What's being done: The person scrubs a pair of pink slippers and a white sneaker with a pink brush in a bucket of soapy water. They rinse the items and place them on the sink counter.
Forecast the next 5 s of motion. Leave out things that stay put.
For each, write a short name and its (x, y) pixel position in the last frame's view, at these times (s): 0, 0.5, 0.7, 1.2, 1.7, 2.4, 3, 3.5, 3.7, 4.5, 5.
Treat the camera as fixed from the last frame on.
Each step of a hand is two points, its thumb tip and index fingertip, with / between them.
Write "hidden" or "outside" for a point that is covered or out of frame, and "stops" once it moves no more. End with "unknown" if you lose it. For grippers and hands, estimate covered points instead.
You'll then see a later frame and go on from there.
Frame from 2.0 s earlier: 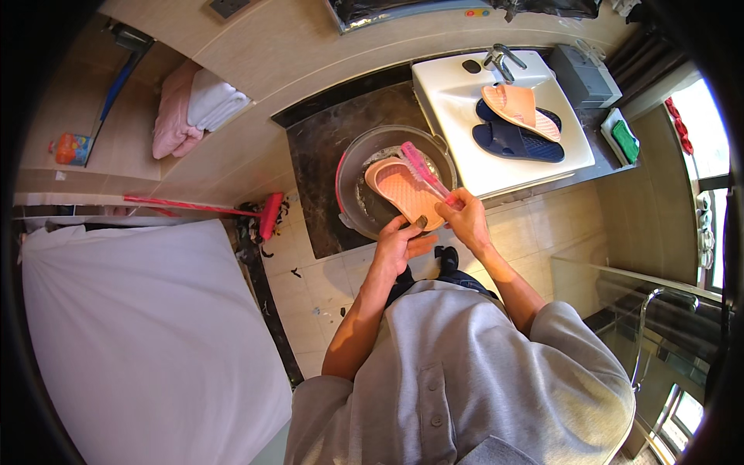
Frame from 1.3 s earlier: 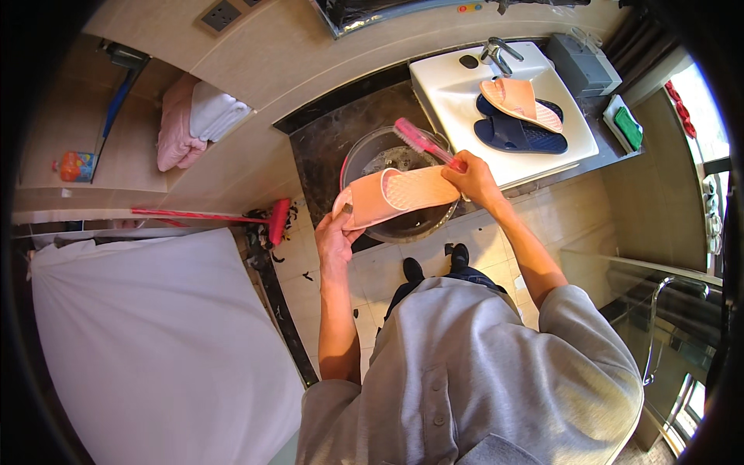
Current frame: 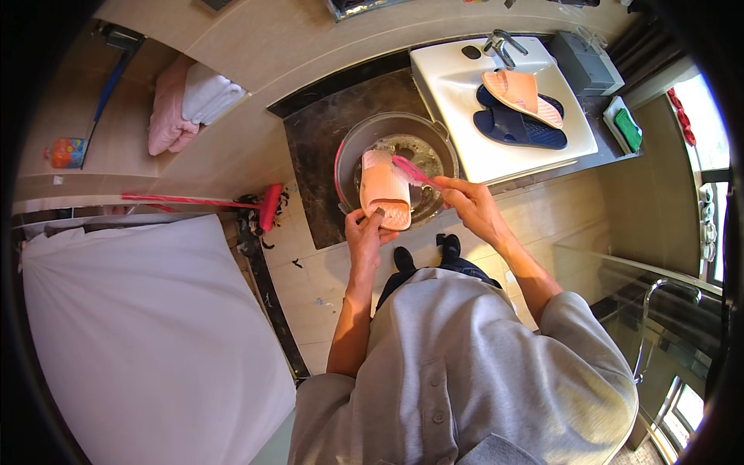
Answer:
pink slipper: (385, 189) (348, 200) (346, 196) (353, 199) (357, 199) (353, 195) (354, 190) (354, 191) (351, 201) (376, 201) (375, 198)
pink scrub brush: (417, 174) (384, 191) (372, 191) (375, 195) (395, 178) (363, 196) (363, 191) (369, 186) (396, 172) (394, 172) (393, 183)
left hand: (378, 210)/(369, 209) (313, 210)/(314, 206) (316, 215)/(312, 203) (314, 206)/(314, 190) (317, 207)/(320, 189) (316, 206)/(316, 191) (316, 214)/(314, 198) (320, 212)/(320, 204) (326, 218)/(322, 212) (353, 218)/(344, 215) (353, 221)/(345, 217)
right hand: (446, 191)/(438, 179) (408, 207)/(399, 191) (395, 215)/(384, 196) (408, 200)/(390, 190) (429, 179)/(408, 170) (408, 196)/(374, 186) (399, 211)/(380, 192) (404, 210)/(388, 190) (413, 194)/(407, 180) (416, 192)/(407, 178) (417, 204)/(408, 192)

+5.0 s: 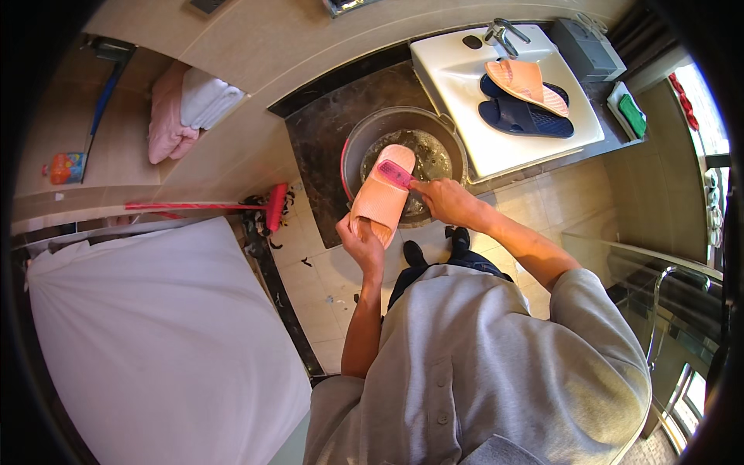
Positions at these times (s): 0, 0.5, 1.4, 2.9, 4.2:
pink scrub brush: (402, 178) (412, 181) (415, 161) (394, 161) (393, 164)
right hand: (427, 198)/(418, 186) (436, 204)/(430, 195) (430, 187)/(428, 180) (417, 177)/(404, 168) (432, 173)/(402, 161)

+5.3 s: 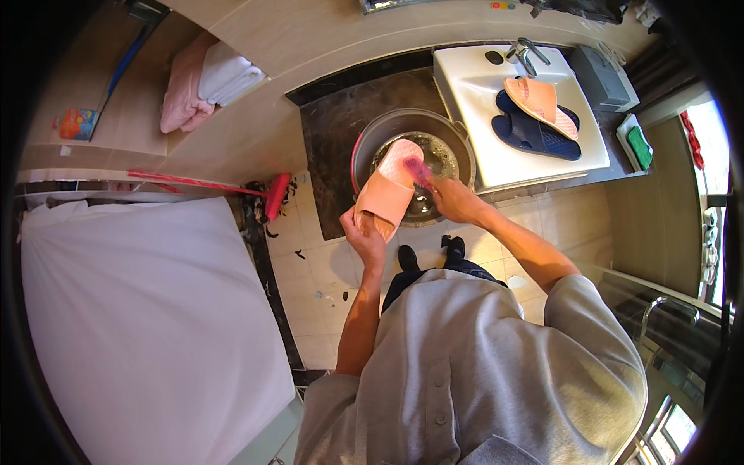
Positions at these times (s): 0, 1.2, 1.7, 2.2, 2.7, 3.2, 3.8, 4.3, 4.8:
pink slipper: (389, 189) (389, 192) (390, 188) (388, 188) (386, 190) (398, 175) (405, 193) stops
pink scrub brush: (422, 176) (407, 170) (408, 174) (414, 160) (411, 158) (423, 149) (423, 156) (394, 188) (425, 155)
left hand: (365, 213)/(358, 207) (366, 203)/(359, 191) (367, 202)/(360, 194) (366, 201)/(357, 193) (365, 200)/(357, 188) (387, 192)/(383, 177) (379, 212)/(381, 198) stops
right hand: (437, 192)/(431, 186) (416, 185)/(413, 184) (422, 188)/(418, 181) (417, 177)/(418, 168) (422, 175)/(422, 168) (432, 163)/(428, 153) (435, 170)/(430, 162) (420, 205)/(407, 190) (436, 172)/(435, 164)

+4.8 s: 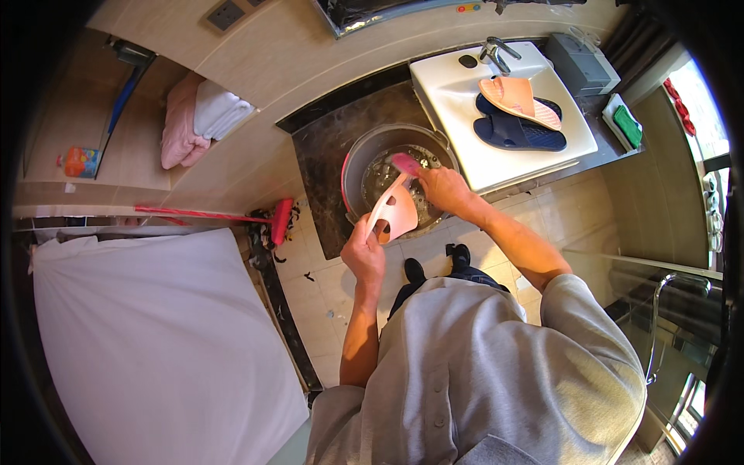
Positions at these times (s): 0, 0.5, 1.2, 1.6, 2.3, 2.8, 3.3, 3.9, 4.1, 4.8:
pink scrub brush: (410, 167) (401, 174) (399, 179) (393, 182) (404, 180) (375, 203) (378, 200) (407, 185) (378, 209) (380, 206)
left hand: (370, 226)/(373, 214) (377, 220)/(373, 213) (380, 217)/(378, 210) (368, 219)/(371, 208) (363, 220)/(358, 214) (364, 223)/(360, 217) (374, 219)/(373, 209) (374, 222)/(372, 210) (381, 218)/(383, 209) (380, 217)/(382, 211)
right hand: (423, 183)/(422, 176) (414, 190)/(411, 183) (417, 192)/(412, 184) (410, 199)/(402, 187) (415, 198)/(413, 189) (403, 225)/(391, 207) (405, 223)/(394, 209) (424, 200)/(414, 191) (407, 228)/(396, 216) (409, 226)/(394, 211)

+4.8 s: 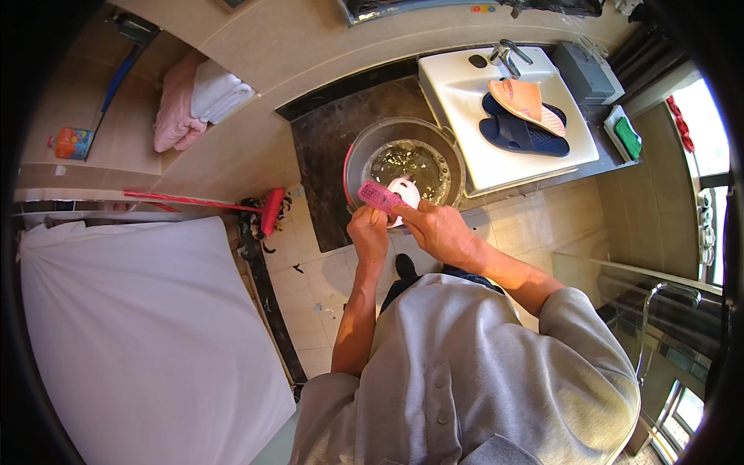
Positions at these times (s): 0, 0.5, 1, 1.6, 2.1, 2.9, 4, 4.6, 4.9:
pink slipper: (402, 195) (400, 203) (404, 185) (410, 187) (420, 185) (421, 174) (429, 174) (416, 146) (406, 168)
pink scrub brush: (385, 199) (410, 177) (382, 195) (417, 161) (434, 155) (432, 145) (447, 147) (447, 164) (439, 168)
left hand: (382, 211)/(384, 204) (381, 214)/(378, 201) (389, 193)/(390, 187) (396, 185)/(397, 175) (410, 181)/(412, 170) (419, 191)/(415, 161) (415, 180)/(411, 177) (408, 166)/(398, 154) (405, 185)/(390, 175)
right hand: (413, 222)/(399, 206) (425, 190)/(419, 183) (412, 220)/(398, 202) (433, 185)/(426, 172) (449, 183)/(442, 167) (447, 172)/(442, 159) (463, 179)/(460, 164) (461, 186)/(458, 175) (451, 191)/(448, 179)

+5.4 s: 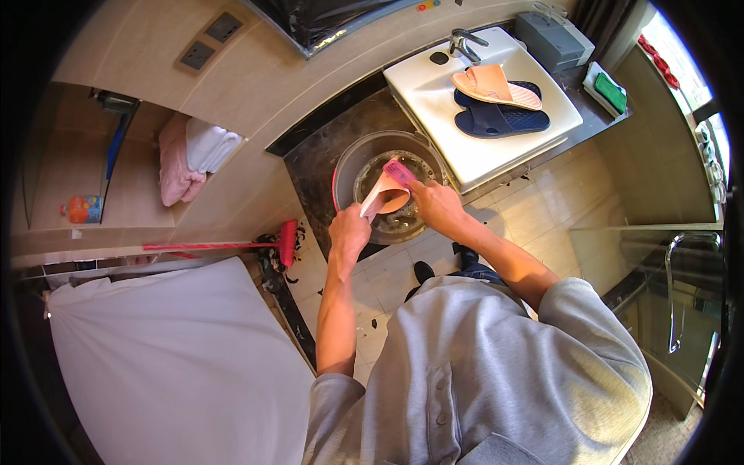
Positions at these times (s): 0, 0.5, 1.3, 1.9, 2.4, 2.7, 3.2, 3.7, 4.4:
pink scrub brush: (403, 177) (381, 188) (382, 186) (391, 169) (397, 175) (391, 173) (379, 189) (385, 185) (397, 185)
left hand: (364, 217)/(361, 215) (373, 201)/(365, 207) (373, 203)/(366, 208) (372, 204)/(367, 207) (373, 206)/(367, 204) (364, 217)/(359, 211) (362, 211)/(363, 210) (357, 205)/(351, 194) (369, 200)/(366, 191)
right hand: (417, 196)/(416, 190) (395, 201)/(390, 192) (395, 204)/(393, 196) (398, 184)/(400, 181) (407, 190)/(405, 187) (401, 187)/(397, 184) (398, 204)/(391, 198) (400, 196)/(393, 190) (414, 198)/(406, 191)

